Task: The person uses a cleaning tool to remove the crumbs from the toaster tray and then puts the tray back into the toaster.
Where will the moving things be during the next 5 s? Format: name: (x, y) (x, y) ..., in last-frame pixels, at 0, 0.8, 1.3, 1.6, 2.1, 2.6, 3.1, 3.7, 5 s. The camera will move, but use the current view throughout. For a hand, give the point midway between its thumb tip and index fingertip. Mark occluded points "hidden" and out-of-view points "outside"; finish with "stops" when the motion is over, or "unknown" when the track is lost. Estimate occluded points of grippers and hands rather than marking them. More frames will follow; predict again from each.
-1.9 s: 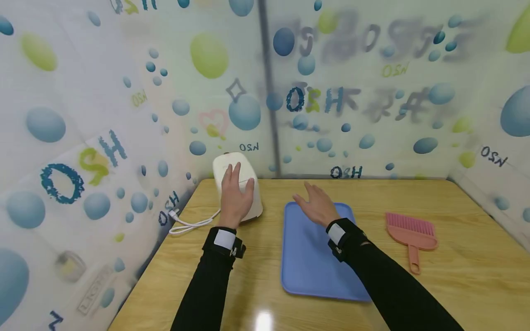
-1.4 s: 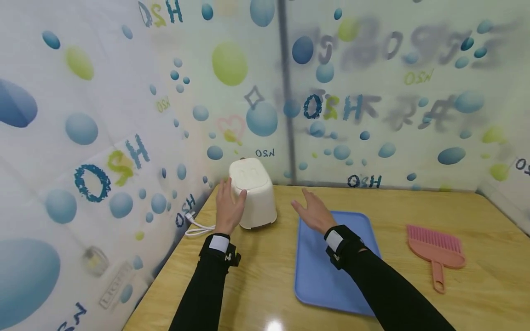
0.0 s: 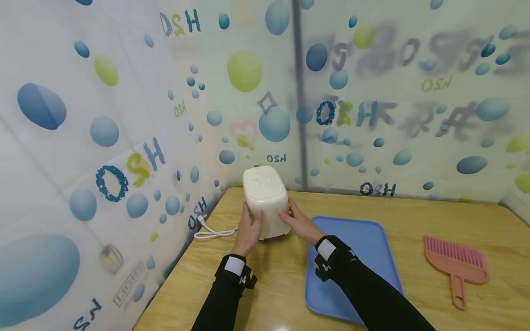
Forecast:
left hand: (259, 204) (268, 191) (270, 193) (268, 193) (268, 192) (267, 192) (267, 192) (259, 222) (277, 257)
right hand: (290, 202) (293, 231) (290, 231) (290, 228) (291, 228) (289, 229) (289, 232) (292, 239) (297, 251)

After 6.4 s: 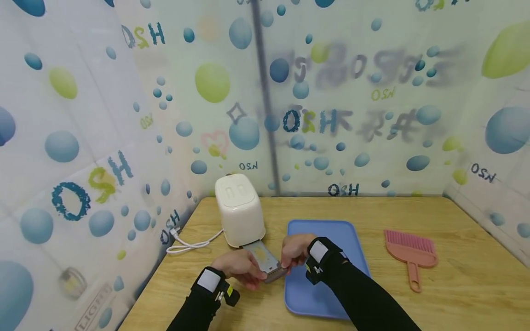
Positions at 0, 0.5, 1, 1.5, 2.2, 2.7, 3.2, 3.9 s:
metal crumb tray: (263, 258) (271, 257) (283, 242) (285, 223) (289, 211) (292, 213) (293, 216) (287, 219)
left hand: (270, 278) (280, 281) (285, 262) (283, 240) (279, 223) (278, 220) (276, 220) (270, 220)
right hand: (290, 269) (300, 270) (305, 259) (301, 241) (295, 229) (289, 231) (286, 234) (330, 222)

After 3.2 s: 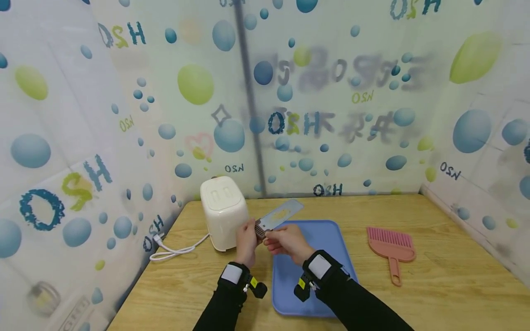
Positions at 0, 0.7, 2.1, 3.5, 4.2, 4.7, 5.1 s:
metal crumb tray: (279, 217) (273, 220) (281, 227) (278, 228) stops
pink hand brush: (392, 248) (392, 248) (382, 247) (376, 247) (371, 239) (366, 235) (360, 213)
right hand: (273, 235) (316, 222) (393, 251) (392, 260) (378, 249) (376, 239) (372, 221)

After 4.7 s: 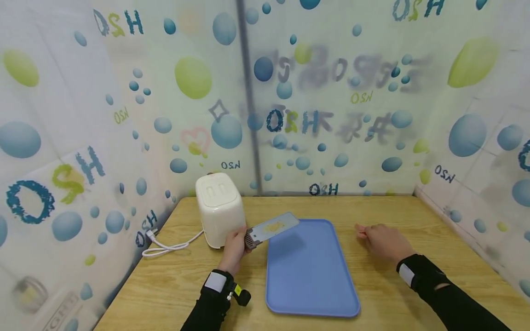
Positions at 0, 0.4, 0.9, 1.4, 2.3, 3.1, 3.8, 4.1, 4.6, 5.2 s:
metal crumb tray: (272, 228) (273, 229) (276, 233) (281, 239) (269, 247) (265, 250) (270, 246) (275, 245) (279, 244) (281, 243)
pink hand brush: (362, 235) (357, 214) (347, 211) (331, 207) (287, 228) (283, 232) (292, 231) (298, 229) (307, 229) (317, 227)
left hand: (254, 229) (254, 229) (257, 231) (263, 234) (270, 236) (270, 236) (267, 237) (265, 237) (263, 237) (260, 236)
right hand: (371, 239) (367, 222) (354, 206) (340, 199) (296, 217) (293, 222) (303, 220) (308, 218) (318, 217) (328, 216)

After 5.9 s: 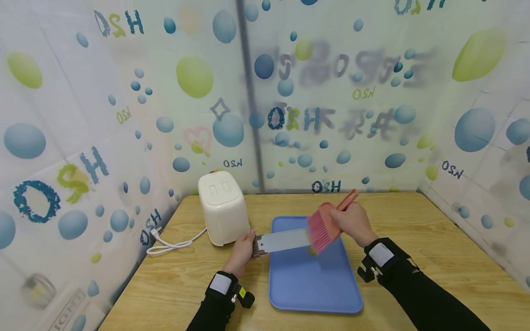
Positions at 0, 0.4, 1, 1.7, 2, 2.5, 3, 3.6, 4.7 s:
metal crumb tray: (283, 241) (283, 240) (284, 242) (288, 242) (257, 248) (261, 246) (269, 244) (277, 243) (281, 241)
pink hand brush: (326, 224) (327, 214) (299, 209) (272, 229) (274, 232) (281, 231) (292, 229) (303, 228) (318, 226)
right hand: (338, 213) (340, 202) (310, 197) (283, 217) (285, 221) (291, 218) (304, 217) (314, 216) (329, 213)

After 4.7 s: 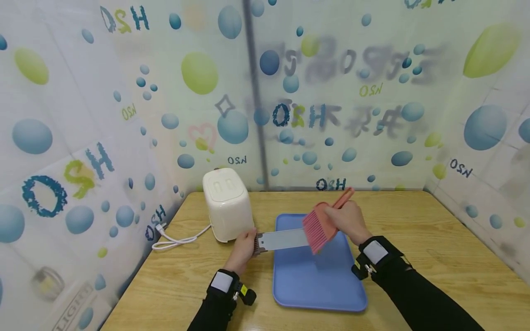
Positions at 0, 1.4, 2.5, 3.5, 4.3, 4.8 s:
metal crumb tray: (285, 239) (288, 241) (262, 244) (275, 243) (284, 242) (284, 241)
pink hand brush: (323, 224) (287, 214) (282, 230) (301, 230) (314, 228) (323, 226)
right hand: (334, 211) (297, 200) (294, 219) (314, 218) (327, 216) (334, 212)

